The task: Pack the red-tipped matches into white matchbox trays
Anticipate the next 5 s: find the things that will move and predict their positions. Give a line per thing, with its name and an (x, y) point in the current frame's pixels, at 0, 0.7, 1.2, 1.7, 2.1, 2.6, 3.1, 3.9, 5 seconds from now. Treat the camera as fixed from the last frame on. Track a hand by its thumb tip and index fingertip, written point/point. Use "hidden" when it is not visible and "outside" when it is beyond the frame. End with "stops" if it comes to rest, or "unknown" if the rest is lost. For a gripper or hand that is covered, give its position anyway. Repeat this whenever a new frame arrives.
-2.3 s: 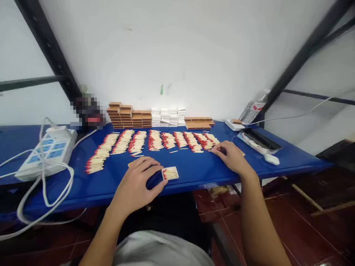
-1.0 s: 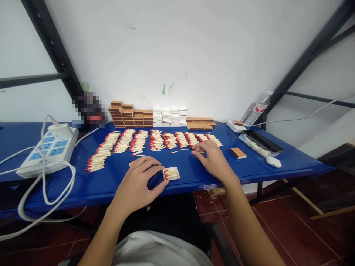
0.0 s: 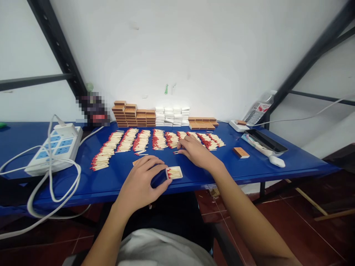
red-tipped matches: (177, 152) (178, 155) (177, 156) (174, 170) hidden hidden hidden hidden hidden
red-tipped matches: hidden hidden hidden hidden hidden (214, 149) (215, 149) (215, 149) (174, 170)
right hand: (180, 149)/(180, 151) (179, 152)/(180, 156) (179, 153)/(180, 158) (179, 166)/(178, 172) (197, 160)/(196, 163) (214, 149)/(214, 152) (214, 149)/(215, 152) (215, 149)/(214, 152) (175, 167)/(174, 172)

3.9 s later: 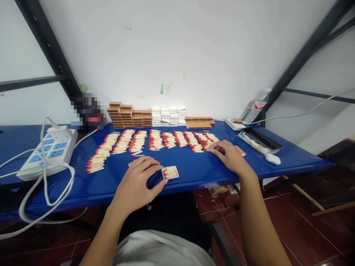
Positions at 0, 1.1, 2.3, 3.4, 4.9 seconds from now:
red-tipped matches: (211, 149) (170, 171) hidden hidden hidden
red-tipped matches: hidden hidden (208, 147) (170, 171) hidden
right hand: (211, 149)/(211, 151) (171, 168)/(170, 172) (210, 148)/(208, 149) (174, 172)/(174, 175) (211, 147)/(212, 152)

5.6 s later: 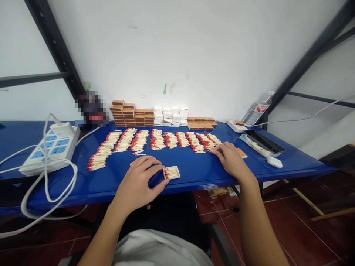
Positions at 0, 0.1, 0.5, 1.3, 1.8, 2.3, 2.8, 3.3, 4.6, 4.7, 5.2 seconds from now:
red-tipped matches: (211, 151) (210, 151) (191, 160) hidden hidden hidden hidden hidden hidden hidden hidden
red-tipped matches: hidden hidden hidden hidden (212, 151) (201, 156) (171, 170) (171, 170) hidden hidden hidden
right hand: (212, 148)/(214, 154) (211, 149)/(214, 154) (196, 158)/(196, 162) (193, 159)/(194, 162) (212, 150)/(213, 153) (204, 155)/(205, 160) (173, 167)/(173, 170) (175, 166)/(174, 169) (201, 153)/(203, 156) (200, 153)/(202, 156) (200, 152)/(200, 153)

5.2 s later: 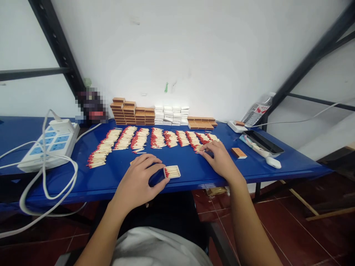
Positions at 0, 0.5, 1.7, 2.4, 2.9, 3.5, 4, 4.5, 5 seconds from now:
red-tipped matches: hidden hidden (201, 150) (202, 153) (201, 154) (200, 156) (172, 169) hidden hidden
right hand: (200, 151)/(201, 153) (199, 152)/(199, 155) (203, 151)/(201, 152) (205, 152)/(207, 156) (204, 152)/(205, 156) (203, 154)/(205, 158) (176, 165)/(176, 170) (194, 151)/(193, 153) (199, 151)/(201, 154)

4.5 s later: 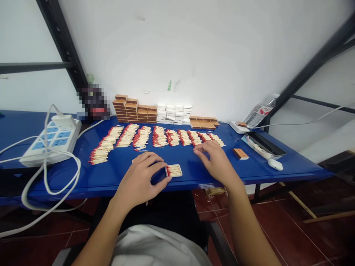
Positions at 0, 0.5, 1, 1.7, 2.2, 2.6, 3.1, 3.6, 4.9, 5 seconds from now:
closed orange matchbox: (241, 154) (241, 154) (241, 154) (241, 154) (241, 154) (241, 154) (241, 154) (240, 152) (222, 124) (222, 124)
red-tipped matches: hidden (200, 152) (203, 154) (201, 151) (196, 155) (174, 168) hidden hidden hidden hidden
left hand: (169, 176)/(169, 168) (169, 176)/(169, 167) (169, 176)/(169, 168) (169, 176)/(169, 168) (169, 176)/(169, 167) (169, 176)/(168, 167) (169, 176)/(168, 168) (169, 175)/(168, 166) (168, 174)/(167, 163) (166, 171)/(164, 156)
right hand: (196, 151)/(195, 153) (201, 151)/(202, 154) (207, 154)/(209, 158) (203, 152)/(205, 155) (199, 154)/(201, 157) (177, 167)/(177, 170) (235, 150)/(238, 151) (235, 153)/(242, 151) (221, 128)/(221, 122) (222, 124)/(223, 120)

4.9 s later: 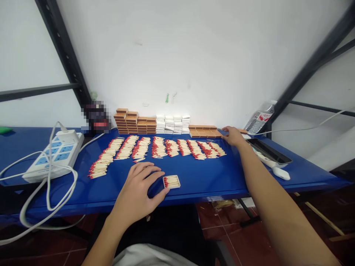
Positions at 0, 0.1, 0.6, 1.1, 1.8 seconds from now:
orange matchbox sleeve: hidden hidden (140, 174) (155, 179) (161, 184)
left hand: (167, 187)/(166, 175) (164, 184)/(162, 168) (144, 178)/(139, 171) (159, 190)/(154, 175) (159, 192)/(157, 176)
right hand: (222, 136)/(222, 130) (222, 132)/(223, 128) (171, 189)/(170, 178) (173, 184)/(176, 175) (175, 197)/(175, 182)

